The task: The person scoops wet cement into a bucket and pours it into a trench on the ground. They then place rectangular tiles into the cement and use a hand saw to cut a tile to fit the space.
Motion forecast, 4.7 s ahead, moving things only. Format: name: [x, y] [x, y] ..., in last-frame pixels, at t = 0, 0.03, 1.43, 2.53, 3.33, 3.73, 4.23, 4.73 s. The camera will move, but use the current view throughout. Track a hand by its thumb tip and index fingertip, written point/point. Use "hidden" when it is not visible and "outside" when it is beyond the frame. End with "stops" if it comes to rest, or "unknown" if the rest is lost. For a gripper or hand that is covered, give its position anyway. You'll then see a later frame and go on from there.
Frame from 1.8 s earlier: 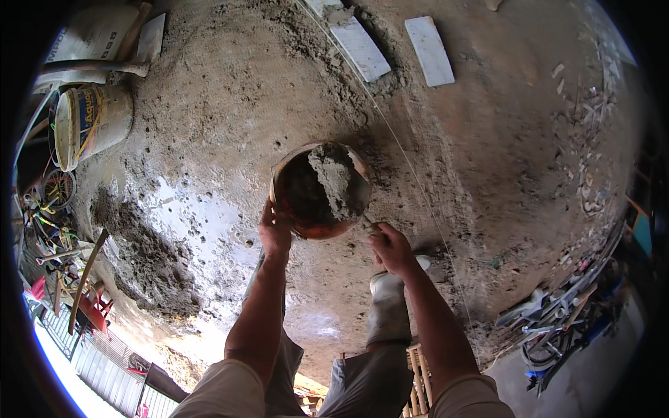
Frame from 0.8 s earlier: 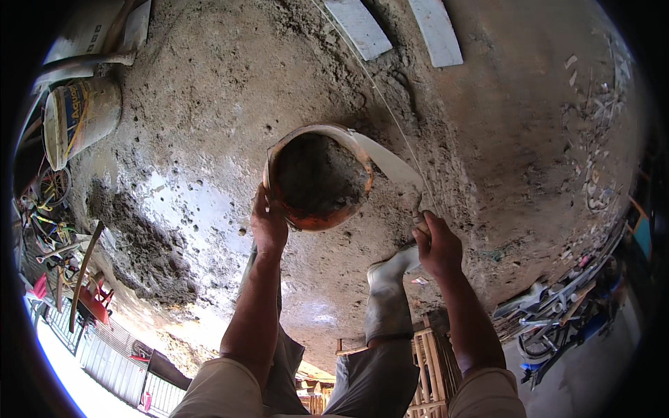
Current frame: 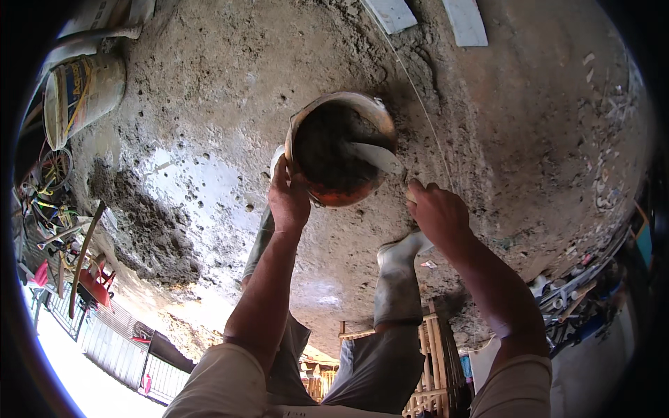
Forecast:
orange mortar bucket: [341, 148] [341, 149] [330, 145] [317, 150] stops
wooden-handled trowel: [387, 164] [386, 167] [472, 189] [451, 142] [464, 139] [465, 159] [455, 164] [460, 159]
left hand: [298, 174]/[287, 157] [298, 175]/[287, 158] [282, 170]/[272, 152] [276, 174]/[266, 163] [277, 177]/[267, 161] [274, 173]/[266, 160] [273, 174]/[266, 159] [276, 168]/[268, 162]
right hand: [410, 207]/[415, 190] [407, 209]/[412, 191] [458, 206]/[470, 192] [460, 168]/[467, 166] [467, 173]/[471, 174] [467, 191]/[473, 193] [464, 193]/[469, 196] [470, 188]/[473, 194]

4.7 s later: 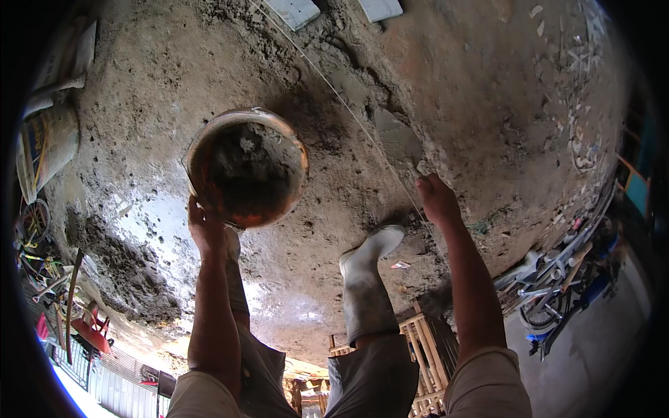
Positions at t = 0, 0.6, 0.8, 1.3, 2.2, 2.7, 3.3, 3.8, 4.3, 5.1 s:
orange mortar bucket: [247, 168] [248, 169] [250, 170] [247, 170] [260, 170] [270, 179] [263, 178] [264, 179] [256, 178] [242, 167]
wooden-handled trowel: [406, 149] [406, 76] [407, 96] [372, 96] [274, 169] [279, 185] stops
white rectangular tile block: [380, 8] [380, 8] [380, 8] [380, 8] [380, 8] outside [361, 72] [380, 80] [404, 72] [419, 52]
left hand: [206, 197]/[201, 191] [207, 198]/[206, 187] [208, 201]/[206, 190] [206, 201]/[203, 191] [213, 203]/[208, 190] [217, 207]/[210, 192] [209, 200]/[205, 188] [208, 198]/[203, 190] [201, 196]/[188, 182] [321, 72]/[320, 63]
right hand: [419, 179]/[426, 184] [416, 116]/[432, 109] [410, 138]/[422, 134] [382, 127]/[391, 124] [311, 158]/[318, 126] [374, 10]/outside [354, 97]/[381, 68] [365, 99]/[391, 70] [392, 99]/[418, 69] [418, 84]/[443, 62]

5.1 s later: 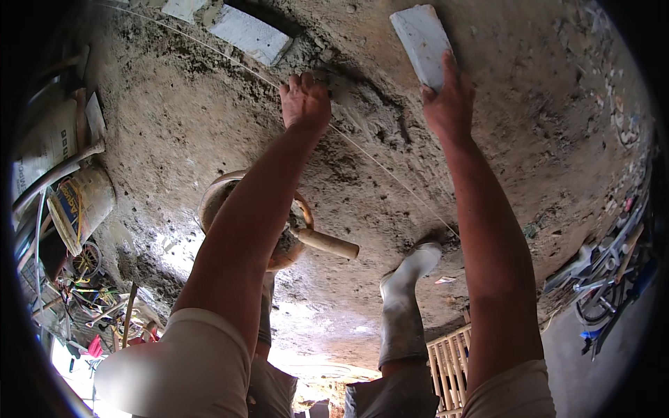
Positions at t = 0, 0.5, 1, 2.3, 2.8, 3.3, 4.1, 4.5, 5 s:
white rectangular tile block: [423, 45] [423, 43] [424, 43] [433, 49] [358, 97] [339, 85] [333, 83] stops
left hand: [317, 99]/[315, 88] [322, 95]/[319, 77] [326, 98]/[321, 83] [336, 204]/[323, 167] [367, 344]/[367, 321] [361, 346]/[361, 322] [358, 347]/[358, 320] [353, 341]/[353, 316] [351, 329]/[347, 302]
right hand: [427, 88]/[448, 54] [426, 87]/[446, 52] [425, 83]/[447, 50] [434, 88]/[457, 52] [375, 139]/[368, 100] [356, 125]/[344, 88] [343, 110]/[342, 73] [343, 122]/[350, 78] [344, 132]/[349, 81]

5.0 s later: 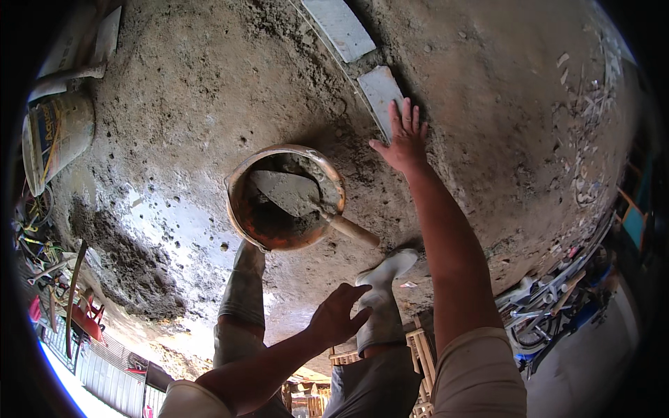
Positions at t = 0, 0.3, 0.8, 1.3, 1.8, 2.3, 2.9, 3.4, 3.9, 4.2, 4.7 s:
orange mortar bucket: [286, 198] [286, 198] [290, 194] [289, 195] [290, 198] [291, 197] [290, 198] [298, 192] [307, 193] stops
wooden-handled trowel: [308, 203] [308, 203] [308, 203] [308, 203] [308, 203] [308, 203] [308, 203] [324, 191] [312, 216] [324, 218] [435, 107]
left hand: [367, 309]/[365, 285] [258, 231]/[232, 220] [252, 216]/[241, 210] [255, 228]/[240, 215] [258, 232]/[244, 222] [257, 230]/[245, 222] [253, 220]/[244, 217] [262, 220]/[252, 213] [276, 225]/[263, 216] [271, 224]/[258, 216] [268, 223]/[257, 217]
right hand: [377, 140]/[398, 101] [407, 182]/[424, 165] [362, 215]/[372, 200] [415, 92]/[434, 82] [393, 78]/[415, 69] [396, 58]/[420, 53] [362, 145]/[376, 132] [355, 238]/[358, 218] [325, 260]/[323, 237] [350, 267]/[347, 247] [445, 157]/[453, 140]

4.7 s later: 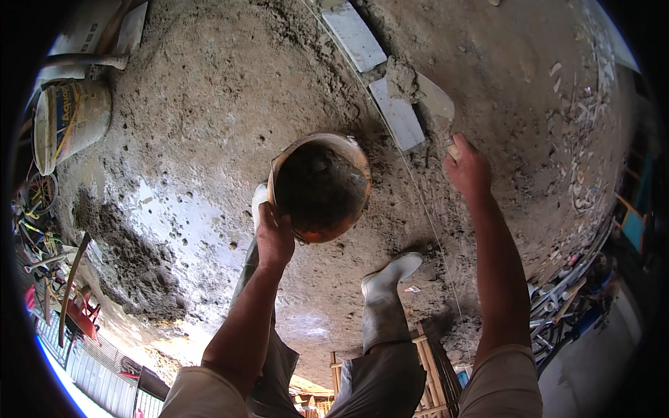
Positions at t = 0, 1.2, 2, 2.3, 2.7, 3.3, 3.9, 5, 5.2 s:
orange mortar bucket: [320, 188] [320, 187] [319, 189] [319, 187] [322, 185] [331, 189] [333, 188] [309, 186] [309, 184]
wooden-handled trowel: [439, 111] [399, 116] [396, 96] [421, 150] [379, 202] [345, 191] [332, 220] [343, 206] [341, 201]
left hand: [284, 216]/[274, 210] [282, 215]/[274, 210] [281, 216]/[272, 211] [283, 216]/[272, 209] [289, 213]/[279, 207] [286, 212]/[277, 207] [280, 209]/[270, 202] [260, 198]/[252, 191] [257, 187]/[253, 172]
right hand: [448, 157]/[455, 142] [408, 147]/[416, 142] [406, 131]/[412, 126] [423, 180]/[431, 176] [399, 247]/[407, 231] [349, 231]/[352, 220] [343, 250]/[340, 231] [350, 256]/[353, 237] [343, 251]/[347, 229]

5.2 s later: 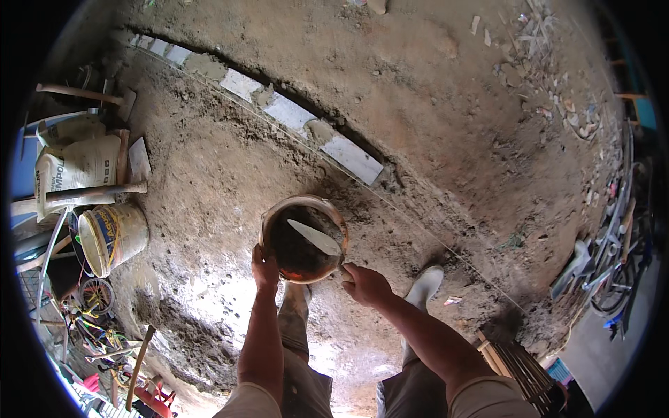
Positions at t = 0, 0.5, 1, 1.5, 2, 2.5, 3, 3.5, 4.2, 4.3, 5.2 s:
orange mortar bucket: [304, 239] [288, 246] stops
wooden-handled trowel: [324, 243] [310, 249] stops
left hand: [271, 254]/[266, 244] [277, 274]/[270, 265] [223, 406]/[229, 392] unknown
right hand: [347, 283]/[346, 264] [380, 307]/[383, 286] [435, 408]/[441, 396] [516, 413]/[515, 409] [537, 389]/[536, 384] [529, 388]/[529, 382] [508, 397]/[509, 391] [493, 402]/[495, 395] [511, 396]/[513, 388] [513, 396]/[515, 389] [534, 405]/[537, 396]

